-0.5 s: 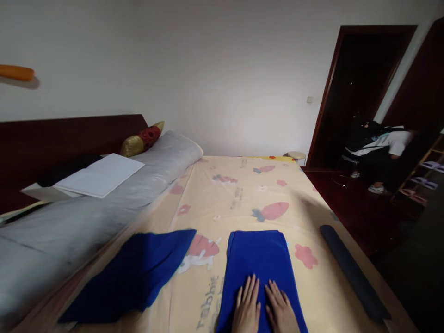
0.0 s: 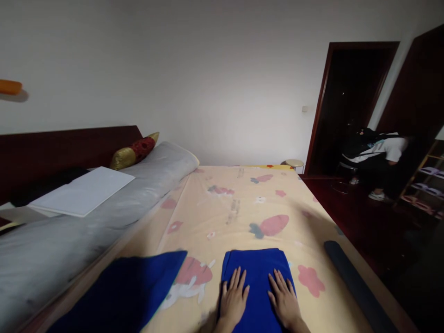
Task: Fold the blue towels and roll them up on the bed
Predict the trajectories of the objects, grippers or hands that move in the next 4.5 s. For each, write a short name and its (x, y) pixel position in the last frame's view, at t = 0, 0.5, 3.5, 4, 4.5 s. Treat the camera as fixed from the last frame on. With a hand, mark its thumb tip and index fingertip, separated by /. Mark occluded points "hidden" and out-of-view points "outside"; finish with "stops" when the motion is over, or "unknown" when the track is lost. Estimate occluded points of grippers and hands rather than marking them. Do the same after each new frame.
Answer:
left hand: (245, 287)/(246, 271) (231, 253)/(232, 253) unknown
right hand: (269, 292)/(269, 275) (282, 252)/(282, 253) unknown

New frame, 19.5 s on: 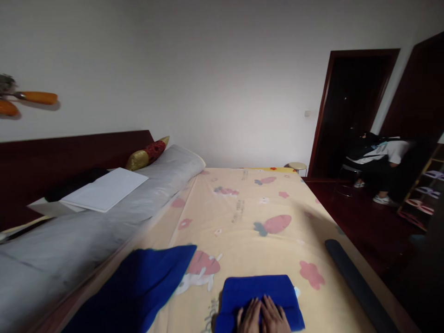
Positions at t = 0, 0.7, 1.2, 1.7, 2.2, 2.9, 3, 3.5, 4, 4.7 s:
left hand: (253, 318)/(260, 301) (247, 308)/(253, 291) (237, 298)/(234, 280) (237, 314)/(241, 294) unknown
right hand: (267, 316)/(262, 301) (267, 307)/(264, 291) (277, 294)/(281, 278) (276, 313)/(276, 297) unknown

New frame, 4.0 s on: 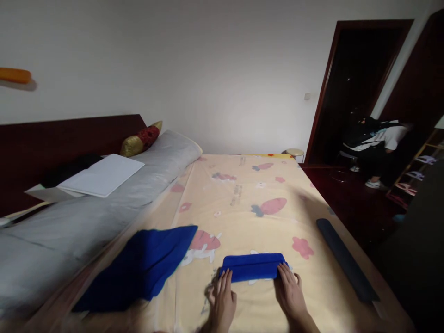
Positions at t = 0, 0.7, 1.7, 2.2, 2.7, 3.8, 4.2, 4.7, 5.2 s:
blue towel: (254, 266) (252, 273) (255, 272) (268, 277) (275, 290) (329, 251) (329, 257) stops
left hand: (227, 293)/(232, 271) (247, 283)/(252, 260) (233, 275)/(235, 259) (266, 303)/(264, 282) (264, 318)/(268, 292) (212, 269)/(213, 262) (166, 275)/(165, 265) (164, 274)/(165, 276) (155, 259)/(153, 263)
right hand: (280, 282)/(276, 267) (256, 283)/(251, 260) (281, 279)/(273, 265) (272, 274)/(268, 251) (277, 288)/(275, 267) (356, 291)/(341, 277) (357, 303)/(345, 287) (361, 285)/(348, 271) (359, 286)/(350, 276)

